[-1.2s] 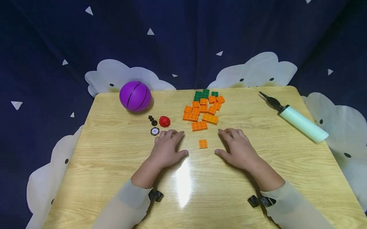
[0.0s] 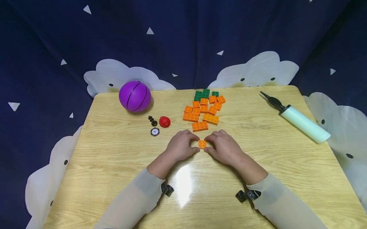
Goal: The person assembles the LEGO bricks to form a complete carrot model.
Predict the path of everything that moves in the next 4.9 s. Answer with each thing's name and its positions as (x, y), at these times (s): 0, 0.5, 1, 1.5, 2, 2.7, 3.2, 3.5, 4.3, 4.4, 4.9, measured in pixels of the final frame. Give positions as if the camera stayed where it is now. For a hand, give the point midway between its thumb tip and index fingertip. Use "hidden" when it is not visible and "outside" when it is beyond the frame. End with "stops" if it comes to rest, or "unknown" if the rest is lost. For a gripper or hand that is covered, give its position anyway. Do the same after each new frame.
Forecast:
long orange brick: (200, 127) (200, 127) (200, 127) (200, 127) (202, 128) (205, 132) (204, 138) (203, 140) stops
right hand: (206, 145) (207, 137) (205, 127) (204, 126) (208, 129) (210, 133) (209, 137) (209, 141) stops

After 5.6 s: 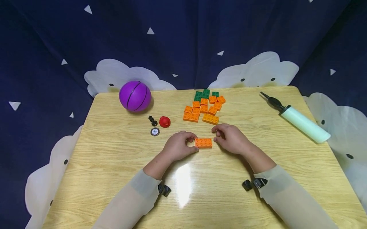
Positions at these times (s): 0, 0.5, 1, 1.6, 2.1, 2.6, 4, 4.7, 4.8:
long yellow-orange brick: (211, 119) (211, 119) (211, 119) (211, 120) (211, 124) (211, 130) (213, 141) stops
right hand: (214, 135) (215, 125) (214, 120) (214, 120) (213, 123) (213, 128) (214, 140) stops

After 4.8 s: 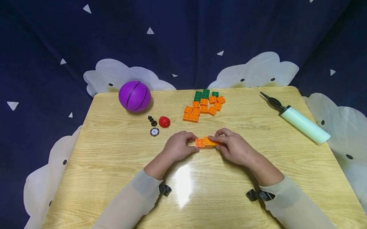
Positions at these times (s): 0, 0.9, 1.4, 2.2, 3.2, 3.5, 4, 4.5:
long orange brick: (191, 117) (191, 117) (191, 117) (191, 117) (191, 119) (192, 122) (191, 125) (190, 131)
left hand: (200, 144) (199, 145) (199, 145) (192, 128) (192, 119) (192, 123) (190, 126) (190, 131)

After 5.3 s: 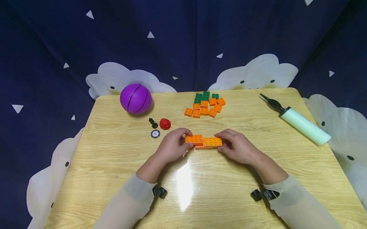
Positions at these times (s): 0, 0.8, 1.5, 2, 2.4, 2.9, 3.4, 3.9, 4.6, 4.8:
small orange square brick: (213, 113) (213, 113) (213, 113) (213, 113) (213, 113) (213, 113) (212, 115) (214, 120) (217, 126) (218, 127)
right hand: (218, 142) (217, 143) (216, 143) (221, 134) (219, 125) (216, 116) (215, 118) (217, 123) (218, 124) (218, 126)

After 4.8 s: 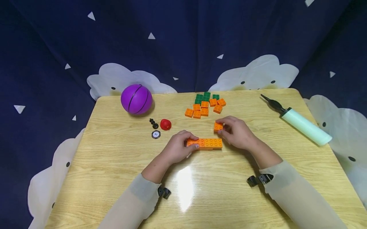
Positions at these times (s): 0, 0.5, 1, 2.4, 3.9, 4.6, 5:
small orange square brick: (218, 128) (220, 131) (220, 135) (218, 142) stops
right hand: (218, 127) (220, 129) (220, 134) (219, 142) (220, 121) (220, 113) (220, 111)

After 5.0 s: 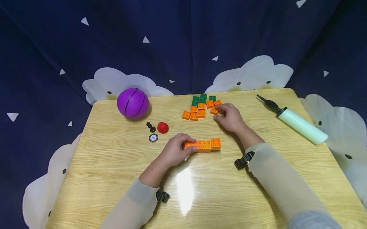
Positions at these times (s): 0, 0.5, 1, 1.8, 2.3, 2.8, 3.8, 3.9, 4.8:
small orange square brick: (214, 111) (215, 114) (215, 117) (211, 124) (209, 130) (207, 136) (207, 144) stops
right hand: (217, 112) (218, 115) (218, 119) (213, 123) (210, 129) (208, 136) (208, 143) stops

